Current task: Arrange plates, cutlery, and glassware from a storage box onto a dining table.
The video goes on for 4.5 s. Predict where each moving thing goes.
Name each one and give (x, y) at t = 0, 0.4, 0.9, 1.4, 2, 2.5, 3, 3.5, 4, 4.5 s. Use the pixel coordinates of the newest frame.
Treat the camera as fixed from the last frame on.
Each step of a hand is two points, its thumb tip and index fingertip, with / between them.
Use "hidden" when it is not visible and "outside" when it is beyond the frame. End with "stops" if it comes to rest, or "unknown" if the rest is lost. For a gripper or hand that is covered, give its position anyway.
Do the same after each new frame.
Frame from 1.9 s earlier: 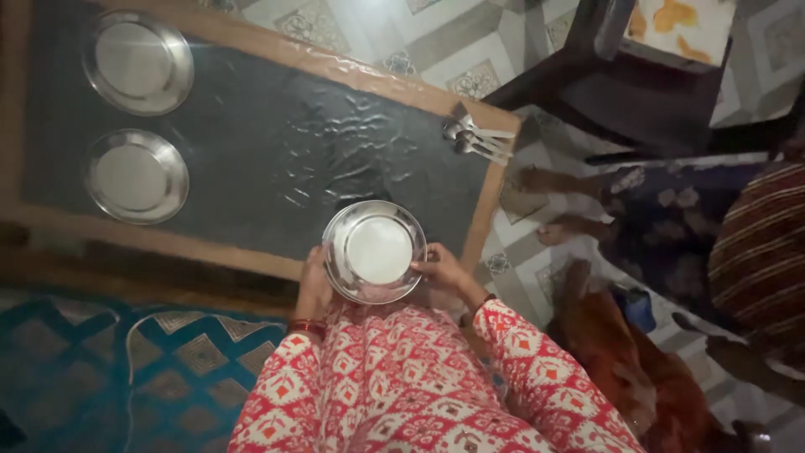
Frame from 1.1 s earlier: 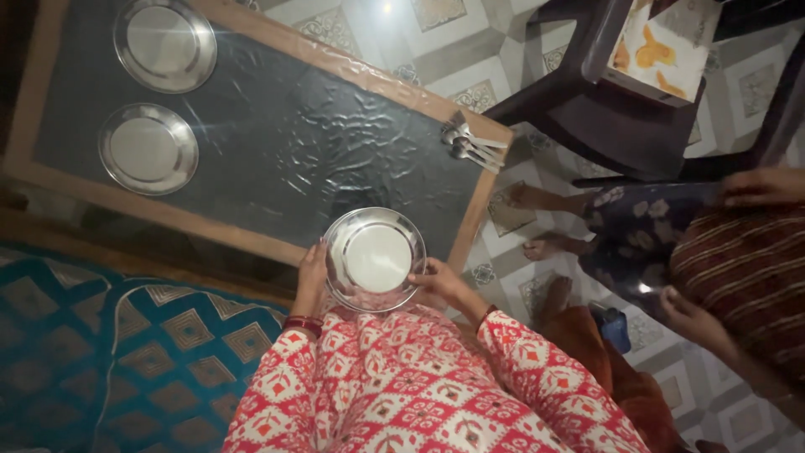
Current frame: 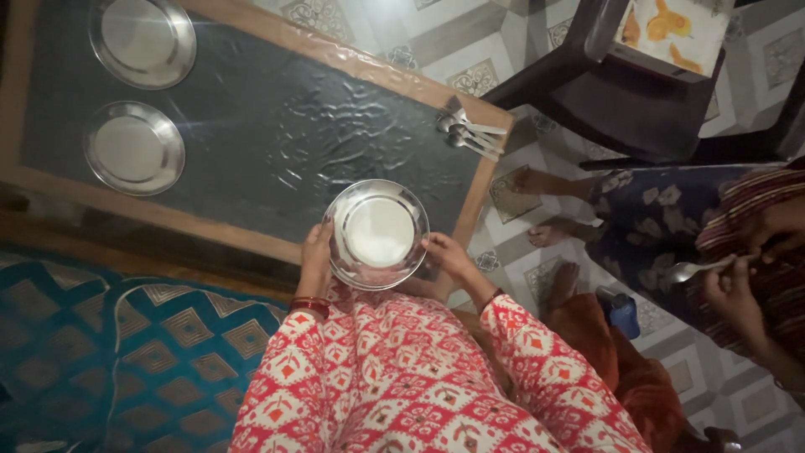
shiny steel plate: (376, 234) (375, 235) (374, 228) (373, 228) (369, 215) (409, 197) (452, 149) (445, 146) (440, 144) (421, 135)
shiny steel plate: hidden hidden hidden hidden hidden (376, 202) (357, 199) (366, 205) (372, 211) (374, 216)
left hand: (328, 224)/(335, 223) (315, 220)/(327, 219) (317, 214)/(329, 212) (318, 212)/(329, 212) (315, 193)/(320, 198) (333, 170)/(337, 173) (312, 172)/(318, 174) (322, 176)/(327, 179) (331, 179)/(336, 188) (335, 184)/(340, 188)
right hand: (424, 242)/(420, 242) (429, 244)/(421, 241) (428, 237)/(421, 234) (420, 242)/(418, 236) (419, 236)/(415, 232) (447, 234)/(443, 233) (466, 193)/(464, 193) (453, 187)/(452, 186) (446, 186)/(443, 180) (425, 209)/(413, 205)

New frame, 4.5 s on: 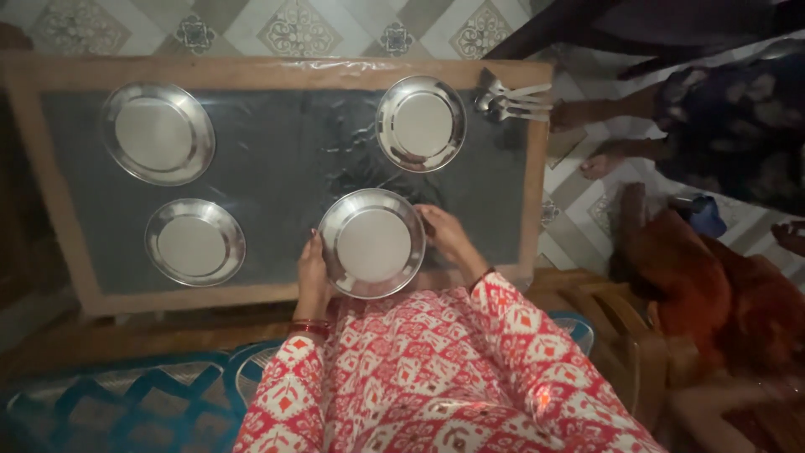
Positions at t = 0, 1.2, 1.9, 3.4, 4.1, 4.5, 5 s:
shiny steel plate: (371, 243) (386, 261) (380, 251) (403, 253) (364, 247) stops
left hand: (314, 234)/(326, 230) (357, 277)/(348, 270) (365, 260)/(353, 256) (387, 272)/(377, 262) (395, 266)/(394, 258) (391, 269)/(388, 257) (391, 262)/(386, 246)
right hand: (426, 210)/(414, 208) (437, 243)/(432, 239) (422, 246)/(424, 233) (452, 244)/(450, 232) (455, 239)/(454, 229) (454, 240)/(452, 227) (436, 238)/(433, 227)

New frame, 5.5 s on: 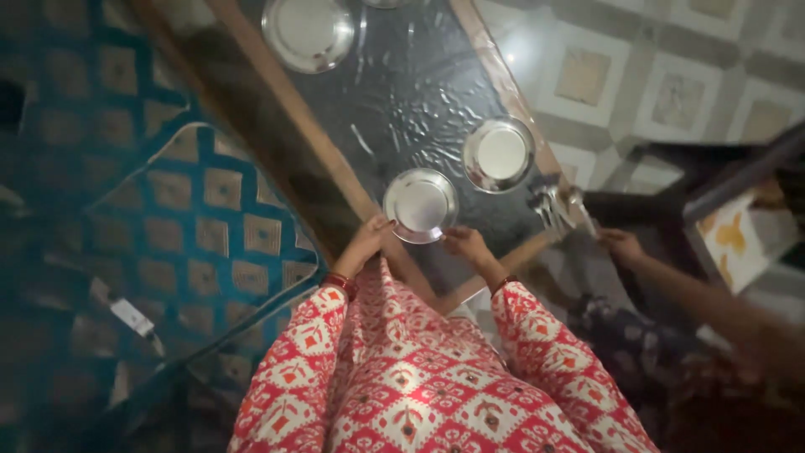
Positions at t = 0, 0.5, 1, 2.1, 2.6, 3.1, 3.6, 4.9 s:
shiny steel plate: (420, 205) (412, 188) (345, 112) stops
left hand: (394, 222)/(397, 217) (395, 197)/(390, 194) (405, 196)/(398, 193) (415, 192)/(407, 187) (414, 196)/(402, 193) (416, 175)/(396, 168) (422, 154)/(395, 130) (422, 159)/(403, 141)
right hand: (442, 237)/(441, 235) (454, 185)/(455, 161) (465, 186)/(464, 166) (490, 188)/(488, 178) (497, 164)/(496, 158) (484, 123)/(482, 113) (453, 109)/(450, 72) (473, 125)/(471, 94)

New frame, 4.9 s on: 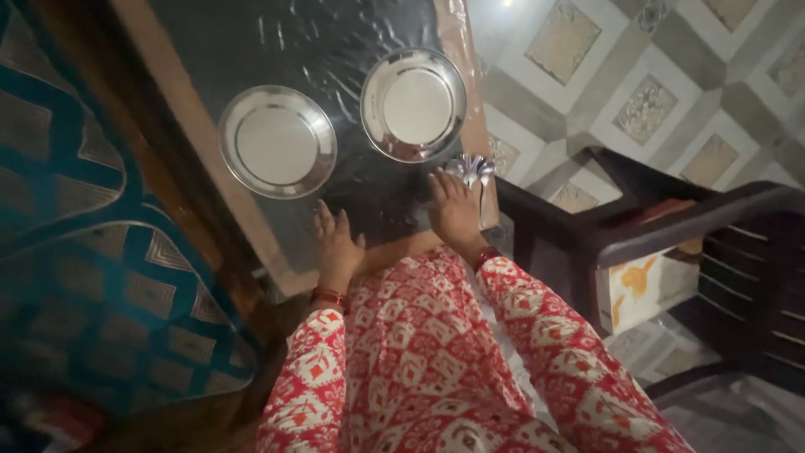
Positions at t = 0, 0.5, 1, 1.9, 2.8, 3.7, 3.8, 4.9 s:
left hand: (362, 236)/(342, 209) (376, 274)/(366, 248) (384, 279)/(376, 256) (407, 316)/(395, 289) (385, 312)/(376, 290) (379, 292)/(342, 264) (378, 294)/(341, 265) (372, 300)/(332, 273)
right hand: (429, 209)/(432, 174) (446, 213)/(477, 185) (467, 220)/(501, 194) (531, 287)/(545, 272) (479, 288)/(489, 271) (480, 289)/(484, 266) (478, 289)/(484, 270) (455, 288)/(459, 258)

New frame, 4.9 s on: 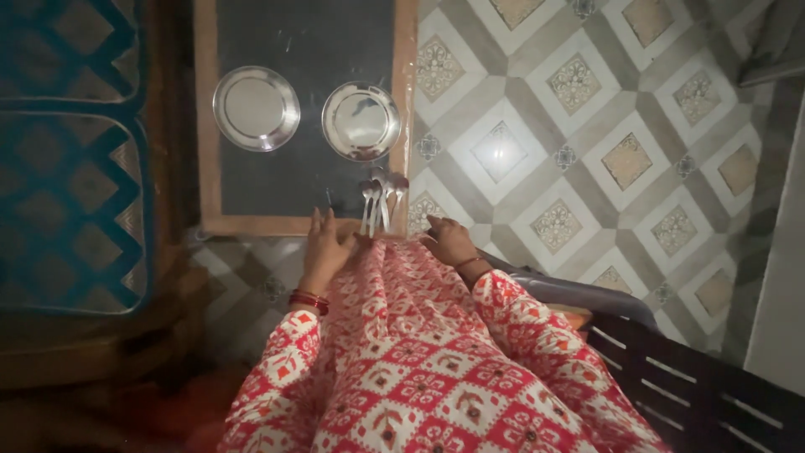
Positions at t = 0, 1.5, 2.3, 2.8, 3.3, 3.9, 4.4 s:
left hand: (355, 236)/(329, 208) (348, 233)/(324, 203) (346, 230)/(322, 197) (354, 226)/(336, 190) (348, 224)/(330, 191) (355, 226)/(344, 191) (361, 219)/(350, 184)
right hand: (422, 237)/(429, 217) (417, 240)/(426, 213) (411, 235)/(420, 207) (401, 239)/(413, 210) (396, 240)/(410, 210) (389, 237)/(403, 210) (391, 232)/(401, 205)

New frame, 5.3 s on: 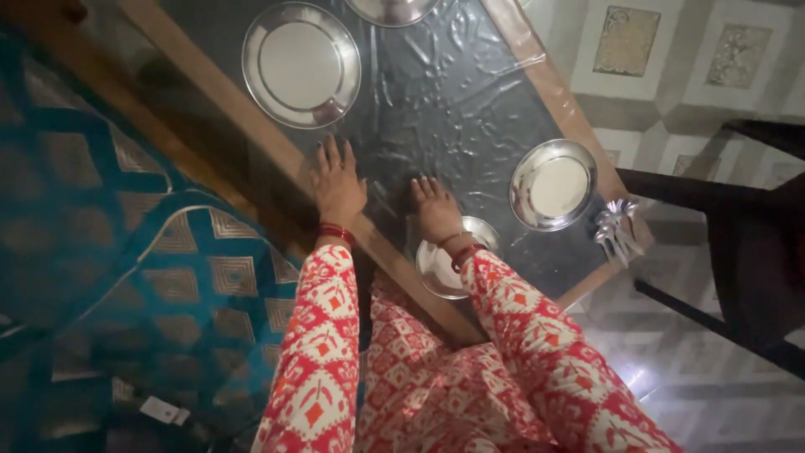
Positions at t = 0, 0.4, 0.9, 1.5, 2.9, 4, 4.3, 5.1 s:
left hand: (366, 181)/(345, 140) (366, 175)/(341, 134) (348, 168)/(318, 130) (407, 238)/(391, 200) (483, 247)/(471, 197) (582, 244)/(566, 214) (601, 242)/(591, 211) (620, 220)/(601, 187)
right hand: (408, 217)/(414, 179) (411, 229)/(414, 195) (416, 235)/(418, 200) (425, 214)/(433, 187) (514, 246)/(518, 229) (605, 269)/(607, 255) (625, 277)/(626, 265) (624, 291)/(634, 291)

